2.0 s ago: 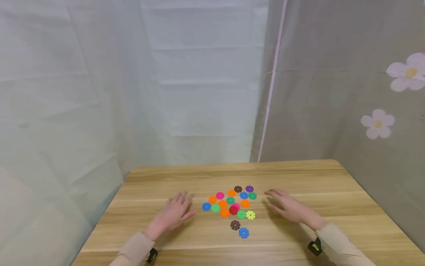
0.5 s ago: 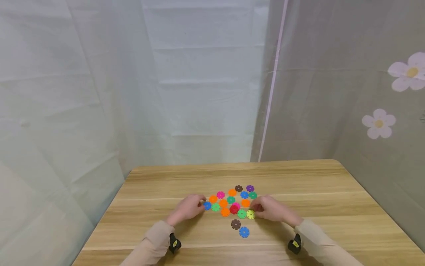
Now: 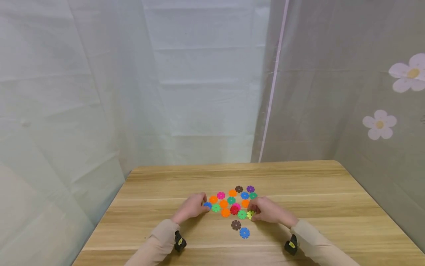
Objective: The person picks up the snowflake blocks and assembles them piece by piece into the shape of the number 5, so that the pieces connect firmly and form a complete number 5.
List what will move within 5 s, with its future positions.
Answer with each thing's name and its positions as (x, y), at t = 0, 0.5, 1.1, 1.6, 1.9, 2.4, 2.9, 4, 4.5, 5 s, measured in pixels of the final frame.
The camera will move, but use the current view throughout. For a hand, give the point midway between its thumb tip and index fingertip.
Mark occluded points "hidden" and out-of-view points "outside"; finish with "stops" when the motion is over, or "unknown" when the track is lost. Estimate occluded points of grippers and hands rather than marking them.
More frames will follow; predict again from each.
blue snowflake block: (208, 206) (207, 205) (208, 206) (207, 205) (210, 206) (215, 207) (220, 209) (229, 211) stops
yellow snowflake block: (251, 215) (251, 214) (250, 214) (247, 208) (245, 207) (243, 206) (241, 206) (238, 208) (237, 209) (235, 206)
left hand: (201, 207) (201, 206) (201, 207) (200, 206) (202, 205) (207, 207) (213, 208) (221, 210) (222, 210) (222, 206)
right hand: (242, 217) (242, 216) (242, 212) (239, 207) (237, 207) (235, 207) (234, 207) (230, 209) stops

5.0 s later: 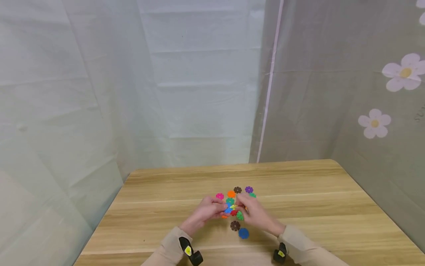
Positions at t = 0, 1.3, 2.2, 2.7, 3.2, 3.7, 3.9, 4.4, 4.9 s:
blue snowflake block: (228, 209) (224, 206) (222, 208) (222, 209) (222, 210) (224, 210) (224, 209) (223, 205) (221, 204)
light green snowflake block: (240, 216) (240, 216) (241, 214) (241, 211) (238, 210) (238, 210) (237, 211) (236, 208) (234, 207)
right hand: (229, 209) (227, 210) (233, 218) (233, 211) (230, 208) (230, 209) (230, 209) (228, 207) (228, 205)

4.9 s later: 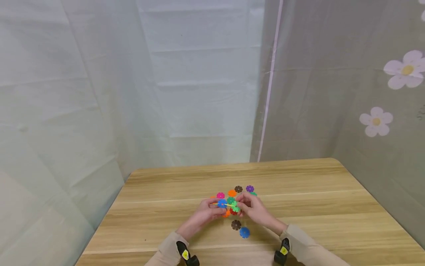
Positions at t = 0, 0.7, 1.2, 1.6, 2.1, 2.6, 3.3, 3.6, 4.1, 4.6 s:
blue snowflake block: (222, 204) (219, 205) (217, 204) (214, 204) (213, 203) (213, 203) (214, 203) (215, 204) (216, 202) (216, 200)
yellow snowflake block: (228, 205) (225, 206) (224, 205) (222, 204) (221, 203) (220, 203) (221, 205) (222, 205) stops
light green snowflake block: (235, 207) (233, 207) (231, 206) (229, 205) (227, 204) (227, 204) (228, 206) stops
brown snowflake block: (236, 225) (236, 225) (236, 225) (236, 225) (235, 225) (236, 222) (236, 210) stops
left hand: (219, 207) (226, 211) (224, 211) (222, 210) (221, 209) (220, 209) (220, 210) (221, 211) (222, 209) (224, 209)
right hand: (229, 205) (226, 204) (228, 206) (229, 218) (228, 228) (229, 224) (229, 212) stops

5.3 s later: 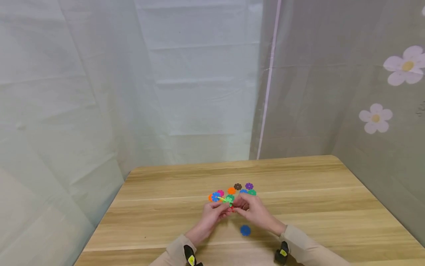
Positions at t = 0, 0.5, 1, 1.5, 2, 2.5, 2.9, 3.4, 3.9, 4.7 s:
blue snowflake block: (216, 197) (213, 198) (214, 199) (214, 201) (213, 199) (212, 200) (213, 199) (213, 199) (213, 198) (222, 188)
blue snowflake block: (246, 231) (246, 231) (245, 230) (244, 226) (241, 214) (238, 211) (238, 213) (239, 214) (236, 215) (231, 217)
left hand: (223, 206) (220, 207) (221, 209) (220, 209) (220, 208) (220, 210) (220, 211) stops
right hand: (227, 208) (232, 218) (234, 233) (234, 229) (233, 213) (231, 211) (231, 212) (231, 213) (229, 214) (226, 219)

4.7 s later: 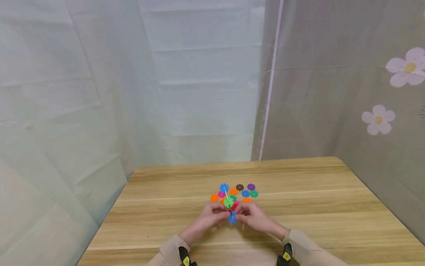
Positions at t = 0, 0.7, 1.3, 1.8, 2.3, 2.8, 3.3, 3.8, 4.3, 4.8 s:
light green snowflake block: (228, 202) (228, 199) (224, 199) (222, 198) (221, 198) (222, 198) (224, 195) (226, 194) (223, 195) (221, 196)
brown snowflake block: (230, 210) (228, 206) (225, 206) (224, 205) (223, 206) (223, 206) (225, 203) (226, 202) (225, 202) (222, 202)
blue snowflake block: (232, 217) (230, 215) (226, 214) (225, 213) (223, 213) (224, 213) (225, 211) (227, 210) (226, 210) (223, 210)
right hand: (228, 219) (225, 216) (230, 212) (228, 210) (228, 212) (229, 211) (226, 212) (228, 212) (225, 212) (231, 207)

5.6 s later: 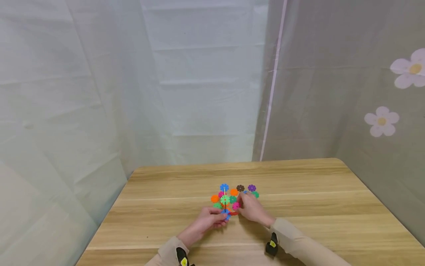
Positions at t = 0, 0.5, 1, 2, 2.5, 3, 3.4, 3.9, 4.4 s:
blue snowflake block: (224, 188) (221, 188) (219, 187) (219, 188) (222, 183) (222, 181) (223, 180) stops
light green snowflake block: (225, 200) (223, 199) (221, 199) (221, 199) (223, 198) (222, 195) stops
brown snowflake block: (225, 207) (223, 206) (221, 206) (221, 206) (223, 205) (222, 202) stops
blue snowflake block: (226, 214) (224, 213) (222, 213) (222, 213) (223, 213) (222, 210) (220, 208) stops
red snowflake block: (233, 214) (231, 212) (229, 211) (229, 211) (230, 212) (229, 209) (227, 207) stops

